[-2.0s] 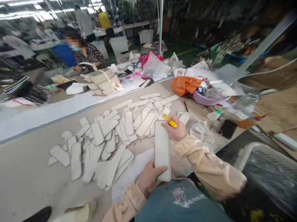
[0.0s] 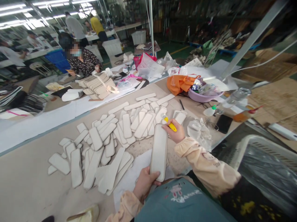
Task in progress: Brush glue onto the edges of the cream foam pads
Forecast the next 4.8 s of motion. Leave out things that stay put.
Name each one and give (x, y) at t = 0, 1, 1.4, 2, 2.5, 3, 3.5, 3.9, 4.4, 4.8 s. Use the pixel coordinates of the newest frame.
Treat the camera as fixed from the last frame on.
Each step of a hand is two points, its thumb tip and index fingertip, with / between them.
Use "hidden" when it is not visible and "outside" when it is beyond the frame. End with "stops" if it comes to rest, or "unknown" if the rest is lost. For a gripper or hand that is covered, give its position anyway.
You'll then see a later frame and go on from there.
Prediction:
yellow glue brush: (171, 125) (171, 157) (170, 158) (172, 158) (171, 158) (171, 158) (177, 147) (174, 138) (159, 116) (167, 127)
cream foam pad with backing: (159, 152) (155, 169) (154, 171) (156, 172) (156, 171) (155, 172) (152, 164) (153, 156) (146, 130) (143, 125)
left hand: (161, 173)/(162, 170) (152, 186)/(153, 176) (167, 185)/(161, 169) (139, 183)/(136, 180) (139, 182)/(137, 182) (139, 182)/(137, 183) (133, 179)/(131, 183) (134, 168)/(132, 169) (130, 134)/(129, 135) (133, 142)/(131, 138)
right hand: (163, 126)/(168, 126) (167, 159)/(169, 158) (167, 161)/(168, 159) (168, 161)/(169, 160) (168, 161)/(169, 159) (168, 161)/(169, 159) (171, 151)/(174, 148) (168, 141)/(171, 138) (155, 117)/(157, 117) (163, 129)/(164, 128)

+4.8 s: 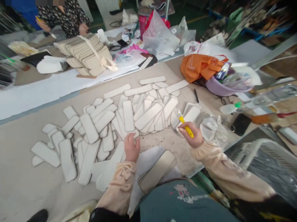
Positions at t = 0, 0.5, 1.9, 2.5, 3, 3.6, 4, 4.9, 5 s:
yellow glue brush: (187, 127) (190, 165) (153, 200) (172, 179) (170, 184) (166, 184) (161, 186) (161, 197) (174, 179)
left hand: (138, 138)/(135, 134) (151, 190)/(146, 172) (141, 196)/(146, 192) stops
right hand: (180, 129)/(181, 128) (194, 160)/(190, 163) (150, 203)/(148, 200) (171, 180)/(170, 176) (166, 185)/(165, 184) (162, 185)/(161, 184) (157, 187)/(155, 186) (160, 198)/(157, 196) (173, 180)/(170, 179)

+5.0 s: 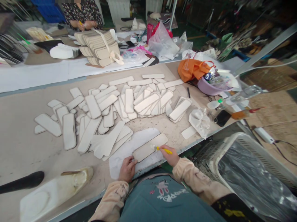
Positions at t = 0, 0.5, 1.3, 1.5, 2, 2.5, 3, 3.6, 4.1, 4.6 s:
yellow glue brush: (163, 149) (152, 160) (171, 146) (176, 148) (184, 146) (178, 139) (173, 134) (167, 132) stops
cream foam pad: (111, 139) (111, 139) (111, 139) (111, 139) (109, 138) (161, 160) (151, 148) stops
left hand: (134, 164)/(137, 162) (134, 164)/(137, 162) (136, 164)/(138, 162) (127, 162)/(126, 156) (104, 153)/(107, 150) (144, 166)/(145, 169) (139, 156)/(138, 154) (135, 152)/(134, 151) (135, 157)/(130, 154) (136, 157)/(132, 154)
right hand: (162, 149)/(160, 150) (150, 161)/(147, 161) (167, 147)/(166, 146) (172, 149)/(171, 145) (181, 148)/(179, 141) unknown

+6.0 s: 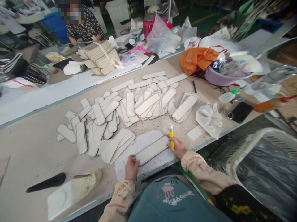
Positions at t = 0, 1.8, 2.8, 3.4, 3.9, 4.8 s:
yellow glue brush: (172, 139) (208, 146) (204, 152) (209, 153) (218, 146) (186, 124)
beige dark-edged backing piece: (152, 151) (168, 145) (154, 144) (151, 143) (161, 141) (143, 135)
cream foam pad: (152, 150) (161, 135) (150, 138) (148, 138) (159, 137) (143, 134)
left hand: (138, 160)/(135, 156) (138, 143)/(135, 132) (114, 140)/(114, 138) (112, 150)/(115, 147) (122, 157)/(124, 151) (115, 141)/(115, 138)
right hand: (168, 145)/(168, 141) (193, 155)/(200, 147) (192, 161)/(196, 149) (195, 163)/(201, 150) (202, 154)/(206, 143) (174, 132)/(181, 126)

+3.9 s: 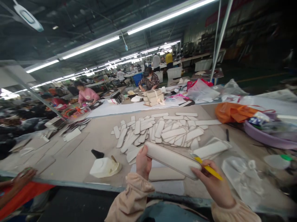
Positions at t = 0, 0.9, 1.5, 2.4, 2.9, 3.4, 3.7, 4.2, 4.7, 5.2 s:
yellow glue brush: (209, 169) (189, 145) (189, 152) (196, 171) (182, 175) (177, 179) (158, 180) (174, 172) (168, 174) (163, 181)
beige dark-edged backing piece: (173, 160) (161, 152) (171, 165) (173, 133) stops
cream foam pad: (173, 160) (161, 152) (171, 165) (173, 133) stops
left hand: (146, 146)/(148, 144) (143, 141)/(145, 140) (152, 147)/(152, 146) (153, 168)/(153, 160) (146, 180)/(150, 178) (144, 178)/(150, 177) (144, 179)/(150, 178) (145, 181)/(151, 178) stops
right hand: (194, 169)/(202, 165) (179, 147)/(186, 147) (183, 150)/(185, 152) (195, 167)/(192, 169) (183, 171)/(180, 174) (175, 178)/(176, 179) (157, 180)/(157, 181) (171, 169)/(171, 172) (166, 173)/(165, 175) (161, 180)/(161, 181)

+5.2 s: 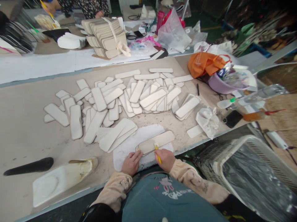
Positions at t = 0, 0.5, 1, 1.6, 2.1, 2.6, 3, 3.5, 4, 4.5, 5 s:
yellow glue brush: (158, 154) (167, 148) (167, 143) (177, 144) (172, 147) (154, 154) (161, 151) (184, 142) (173, 148) (196, 151) (198, 146)
cream foam pad: (114, 134) (114, 134) (114, 134) (114, 134) (114, 134) (114, 134) (114, 134) (114, 134) (114, 134) (113, 133) (146, 137)
left hand: (136, 160)/(143, 154) (136, 161)/(143, 154) (136, 161)/(143, 154) (136, 160)/(142, 154) (136, 161)/(142, 154) (136, 161)/(143, 154) (136, 161)/(143, 154) (135, 161)/(143, 154) (138, 160)/(142, 156) (113, 143)/(112, 141) (132, 153)/(133, 153)
right hand: (156, 155)/(155, 154) (163, 146)/(161, 149) (163, 142)/(161, 143) (176, 144)/(175, 142) (170, 148)/(168, 144) (152, 153)/(150, 154) (160, 150)/(158, 152) (182, 141)/(180, 140) (171, 150)/(167, 147) (193, 152)/(191, 147) (194, 149)/(193, 145)

